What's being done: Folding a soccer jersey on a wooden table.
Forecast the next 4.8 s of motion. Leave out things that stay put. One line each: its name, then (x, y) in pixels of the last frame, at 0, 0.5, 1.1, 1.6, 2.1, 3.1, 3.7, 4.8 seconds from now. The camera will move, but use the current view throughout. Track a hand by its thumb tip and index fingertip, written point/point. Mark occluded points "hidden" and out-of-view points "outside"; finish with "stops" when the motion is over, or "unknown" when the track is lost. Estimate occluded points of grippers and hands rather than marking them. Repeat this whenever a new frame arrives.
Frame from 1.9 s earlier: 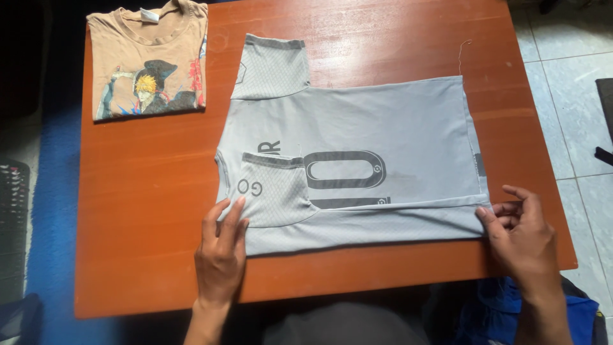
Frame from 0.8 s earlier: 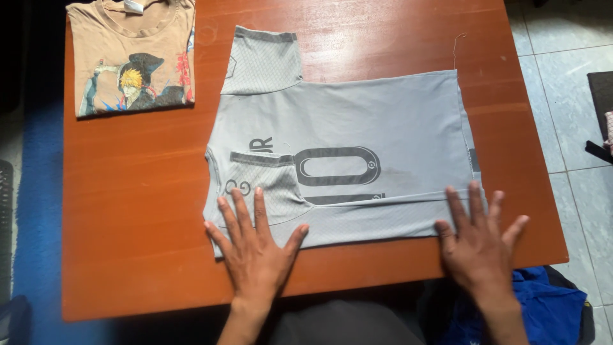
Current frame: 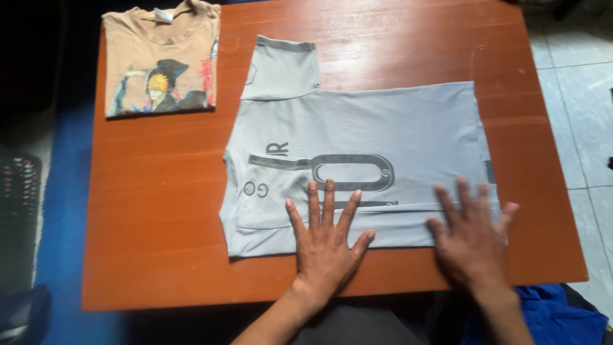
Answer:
left hand: (372, 232)/(358, 189) (312, 236)/(272, 194) (319, 237)/(257, 197) (316, 247)/(266, 210) (265, 221)/(253, 191) (331, 235)/(289, 186) (343, 236)/(311, 190) (313, 231)/(264, 192)
right hand: (428, 222)/(437, 186) (328, 237)/(318, 199) (294, 200)/(285, 154) (261, 204)/(237, 170) (283, 238)/(261, 199) (384, 234)/(385, 194) (394, 227)/(406, 190) (438, 220)/(454, 182)

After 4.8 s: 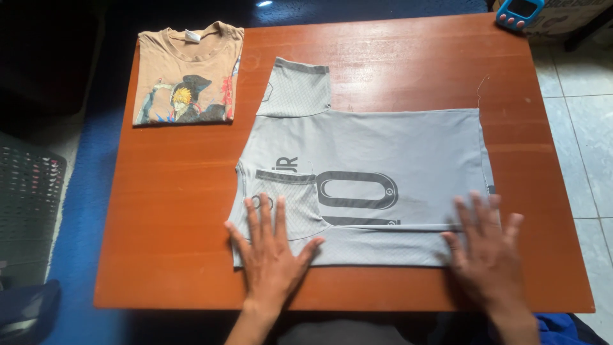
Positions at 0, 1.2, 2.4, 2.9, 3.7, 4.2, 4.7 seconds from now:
left hand: (322, 239)/(276, 198) (336, 180)/(311, 136) (288, 93)/(267, 65) (280, 88)/(274, 87) (271, 186)/(259, 171) (272, 176)/(256, 145) (268, 214)/(282, 181)
right hand: (446, 234)/(463, 197) (393, 157)/(405, 117) (452, 121)/(448, 95) (459, 131)/(464, 122) (471, 169)/(472, 162) (315, 156)/(324, 143) (348, 210)/(320, 191)

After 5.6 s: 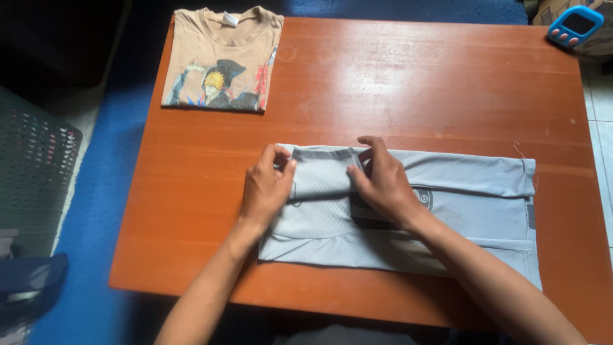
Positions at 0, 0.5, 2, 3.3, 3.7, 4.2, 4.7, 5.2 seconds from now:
left hand: (296, 161)/(288, 156) (334, 180)/(327, 151) (388, 199)/(386, 171) (403, 202)/(410, 159) (404, 199)/(407, 161) (387, 239)/(392, 196) (375, 227)/(377, 188) (392, 236)/(399, 197)
right hand: (350, 169)/(359, 144) (341, 185)/(343, 152) (493, 182)/(497, 173) (456, 181)/(484, 142) (469, 187)/(492, 156) (396, 271)/(408, 233) (449, 265)/(460, 228) (446, 242)/(451, 213)

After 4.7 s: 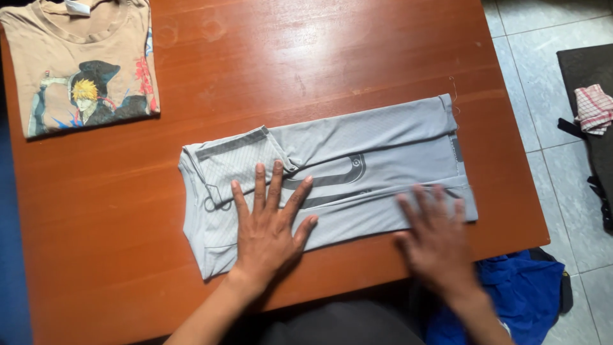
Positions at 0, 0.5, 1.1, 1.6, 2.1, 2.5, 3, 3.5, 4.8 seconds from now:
left hand: (316, 216)/(309, 176) (335, 222)/(333, 181) (344, 234)/(348, 193) (302, 180)/(269, 136) (300, 184)/(270, 141) (255, 180)/(237, 142) (251, 198)/(235, 163) (245, 253)/(231, 204) (285, 231)/(268, 187)
right hand: (396, 235)/(400, 197) (389, 212)/(389, 183) (431, 192)/(440, 157) (303, 176)/(310, 125) (392, 131)/(404, 94) (363, 180)/(374, 131) (339, 217)/(338, 175) (300, 288)/(279, 255) (424, 207)/(420, 172)

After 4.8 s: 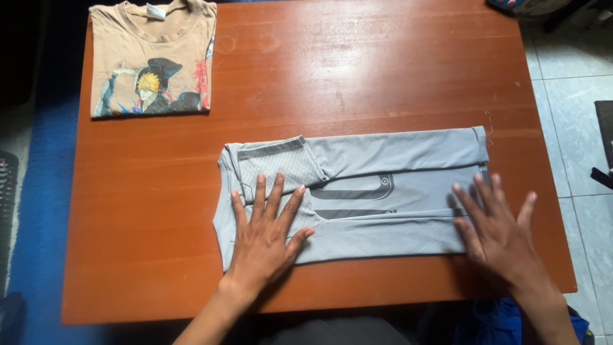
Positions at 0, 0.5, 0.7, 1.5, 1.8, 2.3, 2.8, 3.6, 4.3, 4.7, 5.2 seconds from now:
light gray soccer jersey: (357, 196) (357, 196) (357, 196) (366, 195) (362, 175) (349, 145) stops
left hand: (313, 228)/(302, 184) (334, 181)/(320, 137) (336, 180)/(319, 137) (270, 153)/(260, 122) (258, 137)/(248, 131) (325, 154)/(319, 111) (324, 138)/(319, 105) (339, 154)/(335, 115) (337, 153)/(335, 115) (327, 145)/(328, 116) (328, 148)/(327, 113)
right hand: (451, 222)/(450, 187) (333, 178)/(344, 131) (380, 164)/(398, 119) (456, 146)/(458, 129) (452, 129)/(464, 120) (386, 148)/(388, 109) (330, 137)/(336, 103) (403, 108)/(420, 83) (402, 137)/(427, 92) (338, 177)/(351, 133) (421, 165)/(449, 127)

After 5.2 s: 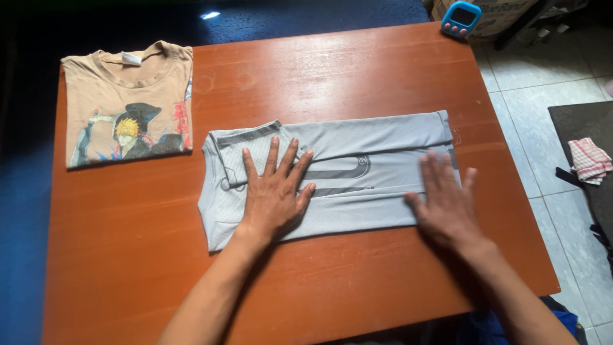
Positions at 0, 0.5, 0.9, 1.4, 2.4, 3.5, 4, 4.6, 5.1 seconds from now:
left hand: (314, 185)/(310, 151) (317, 191)/(306, 150) (319, 192)/(306, 150) (298, 173)/(274, 134) (293, 202)/(268, 159) (304, 220)/(283, 173) (304, 219)/(283, 172) (300, 156)/(278, 126) (302, 157)/(279, 128)
right hand: (403, 193)/(425, 156) (328, 236)/(332, 190) (406, 205)/(424, 168) (378, 146)/(392, 112) (396, 190)/(406, 153) (389, 232)/(384, 190) (361, 176)/(367, 137) (361, 147)/(374, 113) (389, 148)/(400, 116)

